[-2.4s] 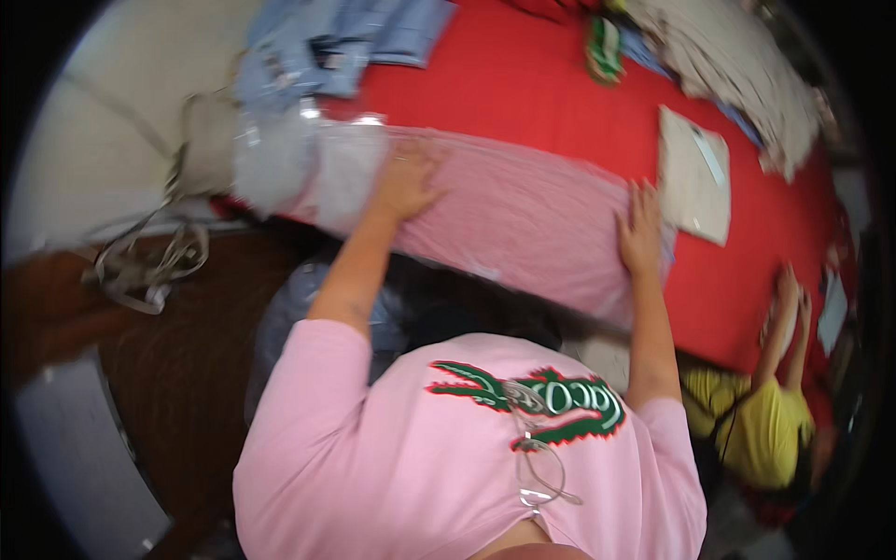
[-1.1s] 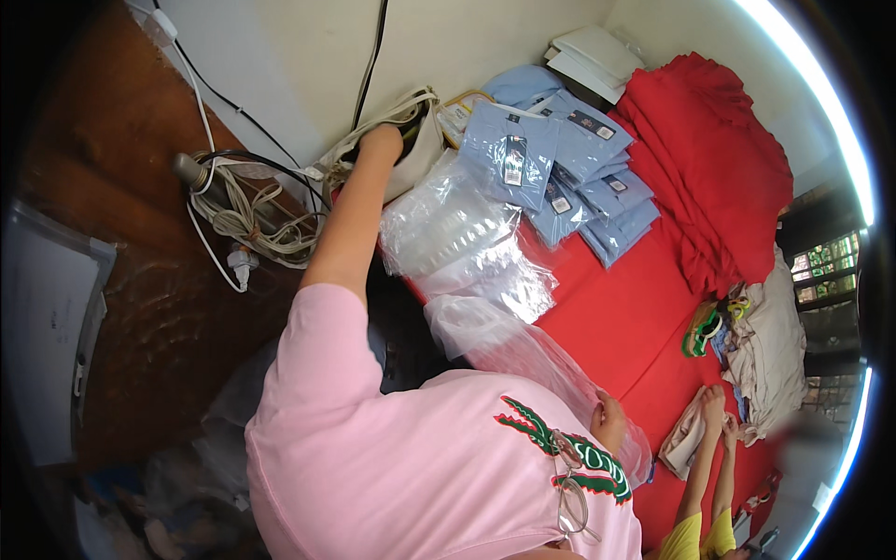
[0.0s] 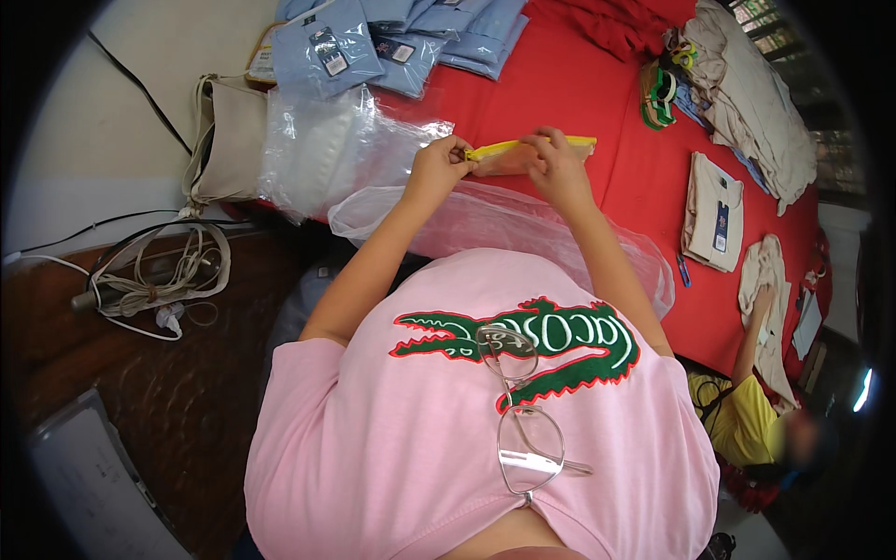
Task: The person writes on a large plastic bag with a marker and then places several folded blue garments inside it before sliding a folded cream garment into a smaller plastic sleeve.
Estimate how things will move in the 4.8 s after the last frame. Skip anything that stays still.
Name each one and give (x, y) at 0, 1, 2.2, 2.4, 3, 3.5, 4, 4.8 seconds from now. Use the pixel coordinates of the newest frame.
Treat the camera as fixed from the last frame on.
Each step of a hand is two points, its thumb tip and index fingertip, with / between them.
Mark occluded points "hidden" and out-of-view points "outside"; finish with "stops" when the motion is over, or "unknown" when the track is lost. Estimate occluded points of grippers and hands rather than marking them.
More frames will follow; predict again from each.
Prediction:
yellow mesh zipper pouch: (529, 155) (557, 152) (537, 159) (534, 158) (540, 153) (530, 142) stops
white marker pen: hidden hidden hidden hidden (543, 147) (599, 146) (638, 241) (513, 196)
black marker cap: hidden hidden hidden hidden hidden hidden (611, 226) (481, 202)
left hand: (475, 165)/(470, 153) (500, 163)/(495, 154) (486, 198)/(486, 188) (481, 243)/(489, 229) (485, 221)/(492, 201) (492, 234)/(503, 204) (485, 228)/(501, 202) (480, 212)/(484, 198)
right hand: (526, 157)/(527, 141) (517, 149)/(518, 150) (561, 163)/(554, 154) (562, 159)/(557, 152) (566, 150)/(566, 141) (605, 181)/(598, 175) (621, 230)/(620, 225) (487, 201)/(493, 202)

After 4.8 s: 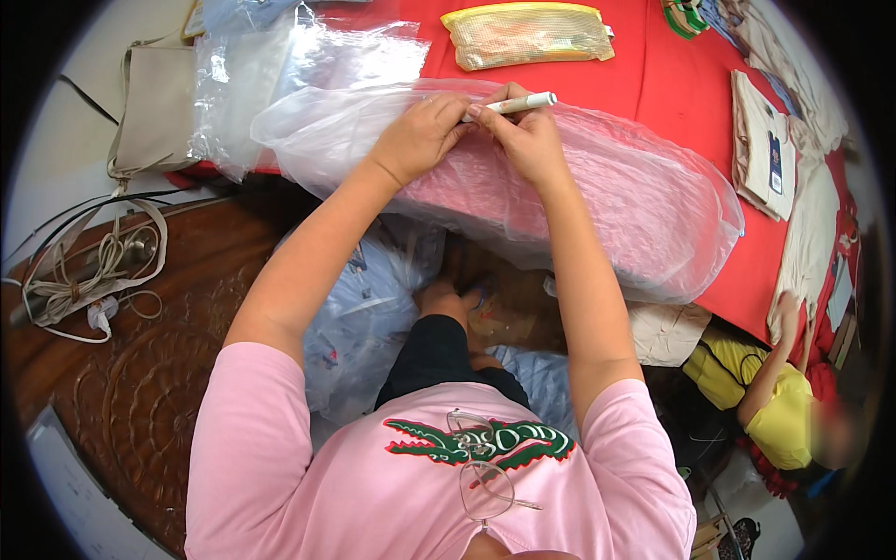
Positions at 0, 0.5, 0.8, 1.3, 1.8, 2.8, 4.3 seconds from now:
white marker pen: (511, 105) (521, 110) (521, 100) (586, 158) (598, 143) (546, 194) (607, 178)
black marker cap: (466, 116) (467, 122) (470, 119) (473, 126) (476, 128) (470, 137) (462, 129)
left hand: (467, 132)/(470, 111) (477, 132)/(476, 114) (481, 130)/(476, 112) (481, 134)/(475, 115) (485, 134)/(466, 123) (477, 136)/(488, 122) (474, 130)/(463, 125)
right hand: (473, 111)/(483, 112) (491, 114)/(491, 110) (493, 109)/(494, 104) (561, 151)/(569, 148) (573, 130)/(580, 127) (519, 175)/(526, 179) (582, 165)/(583, 168)

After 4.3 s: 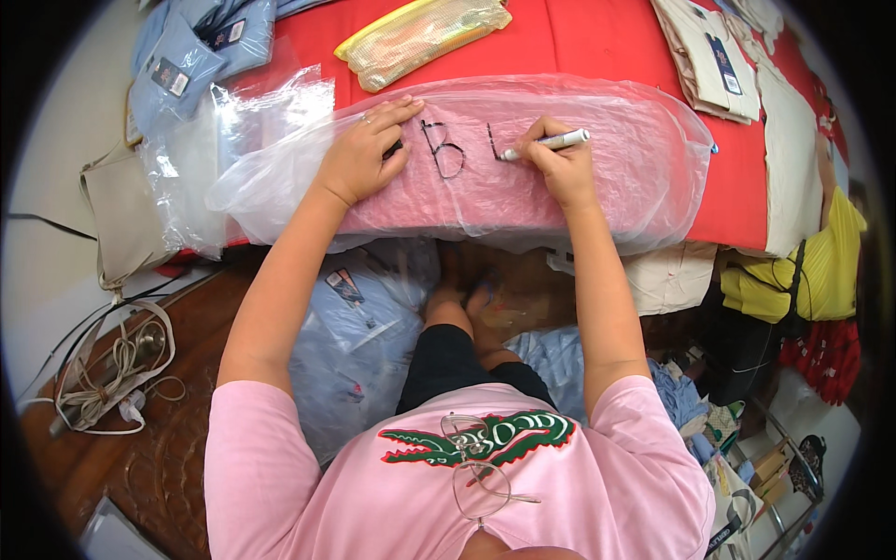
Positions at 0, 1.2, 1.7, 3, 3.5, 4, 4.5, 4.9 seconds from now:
white marker pen: (549, 144) (580, 146) (587, 153) (629, 166) (626, 161) (627, 170) (669, 165) (620, 163)
black marker cap: (392, 148) (390, 150) (389, 150) (385, 149) (387, 151) (385, 151) (398, 154) (389, 171)
left hand: (404, 145)/(392, 144) (403, 145)/(393, 142) (402, 146)/(394, 142) (399, 145)/(391, 142) (400, 144)/(391, 143) (401, 145)/(390, 144) (411, 154)/(400, 143) (403, 174)/(393, 158)
right hand: (518, 140)/(521, 143) (556, 141)/(556, 147) (563, 143)/(567, 157) (609, 150)/(609, 160) (604, 143)/(605, 146) (607, 151)/(611, 159) (657, 156)/(658, 148) (600, 158)/(598, 152)

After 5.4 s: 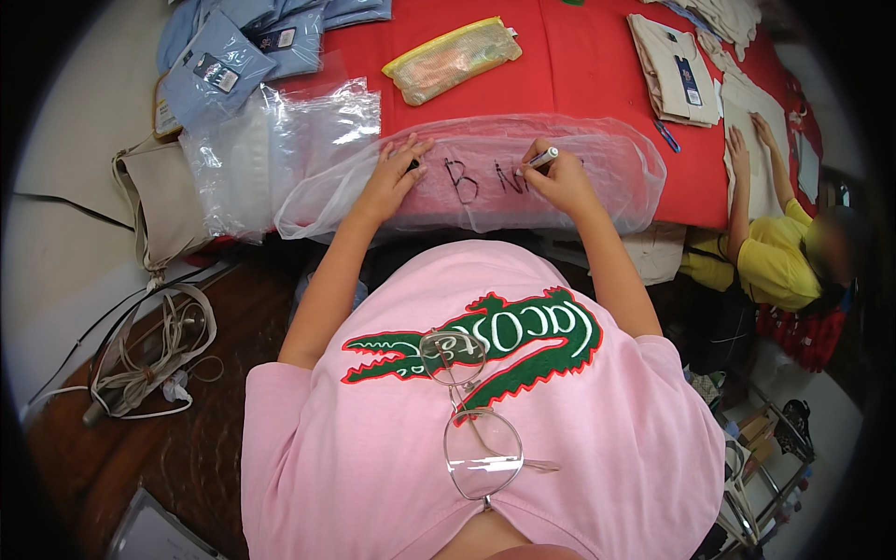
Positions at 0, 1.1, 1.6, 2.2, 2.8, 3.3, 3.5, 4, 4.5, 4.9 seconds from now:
yellow mesh zipper pouch: (451, 62) (451, 62) (451, 62) (451, 62) (464, 70) (485, 64) (481, 57) (466, 66) (482, 53) (264, 50)
white marker pen: (539, 161) (455, 146) (319, 181) (417, 1) (457, 55) (486, 48) (486, 48) hidden hidden hidden
black marker cap: (413, 165) (429, 164) (409, 151) (456, 15) hidden hidden hidden hidden hidden hidden
left hand: (426, 170)/(433, 144) (443, 169)/(439, 158) (418, 157)/(406, 157) (392, 131)/(371, 116) (421, 97)/(419, 65) (442, 93)/(437, 58) (495, 69)/(490, 29) (537, 53)/(530, 57) (458, 77)/(433, 29) (280, 70)/(267, 68)
right hand: (523, 168)/(530, 167) (446, 149)/(455, 143) (401, 121)/(411, 122) (462, 2)/outside (493, 63)/(481, 57) (555, 54)/(549, 46) (542, 41)/(543, 42) (537, 62)/(530, 54) (551, 44)/(546, 43) (482, 138)/(455, 85)

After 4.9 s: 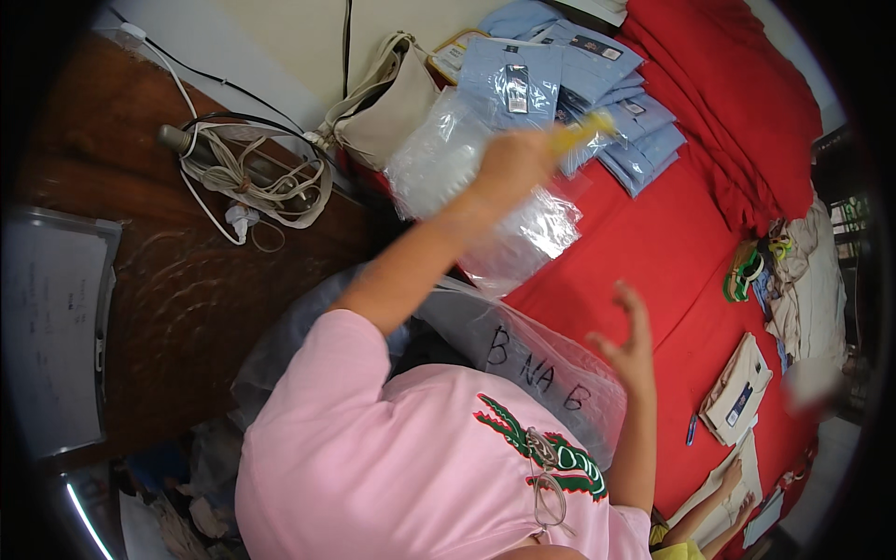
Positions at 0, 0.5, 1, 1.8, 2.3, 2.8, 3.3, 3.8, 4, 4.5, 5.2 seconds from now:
large translucent plastic bag: (511, 353) (520, 345) (572, 340) (573, 351) (538, 349) (537, 347) (570, 367) (547, 422) (552, 446) (549, 518) (546, 493)
yellow mesh zipper pouch: (574, 139) (396, 51) (386, 86) (369, 83) stops
stack of packaged blue garments: (645, 157) (645, 157) (645, 157) (645, 157) (645, 157) (639, 150) (715, 275) (631, 417) (592, 466) (554, 470) hidden
left hand: (564, 160)/(557, 145) (394, 70)/(381, 64) (393, 112)/(393, 115) (554, 325)/(574, 313) (503, 366)/(504, 357) (496, 302)/(513, 294) (532, 298)/(550, 298) (541, 354)/(575, 340) (551, 357)/(599, 339) (519, 470)/(571, 466) (522, 446)/(570, 435)
right hand: (603, 332)/(625, 287) (606, 381)/(611, 366) (661, 374)/(664, 371) (674, 368)/(676, 374) (679, 195)/(665, 204) (639, 145)/(638, 148) (738, 308)/(745, 297) (633, 459)/(658, 436) (601, 493)/(622, 471) (540, 461)/(555, 460) (507, 478)/(519, 467)

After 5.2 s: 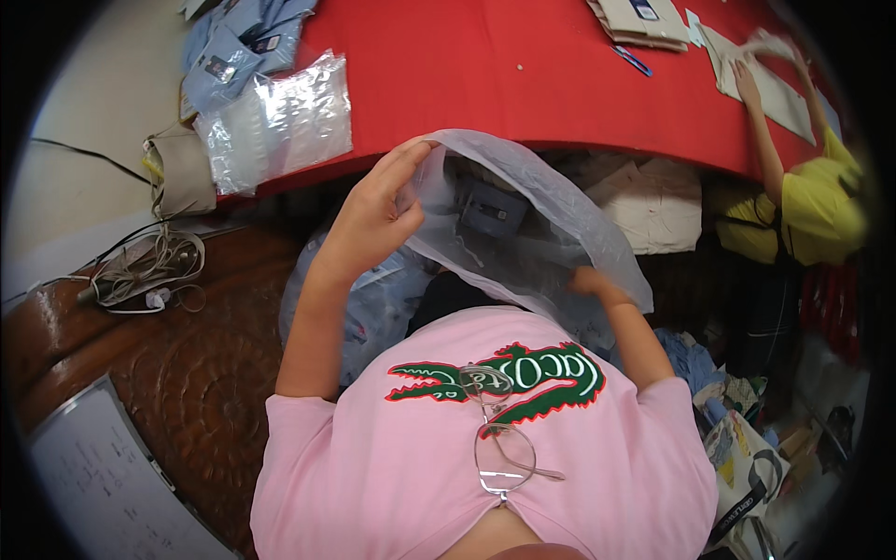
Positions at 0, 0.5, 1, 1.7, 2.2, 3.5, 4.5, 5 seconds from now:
large translucent plastic bag: (518, 224) (436, 166) (383, 177) (417, 171) (467, 181) (514, 234) (531, 239) (481, 284)
stack of packaged blue garments: (280, 38) (280, 38) (288, 23) outside (469, 82) (494, 200) hidden hidden
left hand: (411, 204)/(428, 143) (350, 143)/(368, 115) (359, 212)/(363, 188) (348, 202)/(345, 161) (366, 183)/(367, 126) (395, 265)/(368, 163) (415, 314)/(438, 257) (348, 371)/(356, 371)
right hand: (564, 284)/(567, 266) (397, 7)/(395, 21) outside/(320, 7) outside (575, 123)/(569, 89) (530, 207)/(530, 182) (655, 196)/(678, 172) (606, 286)/(611, 281)

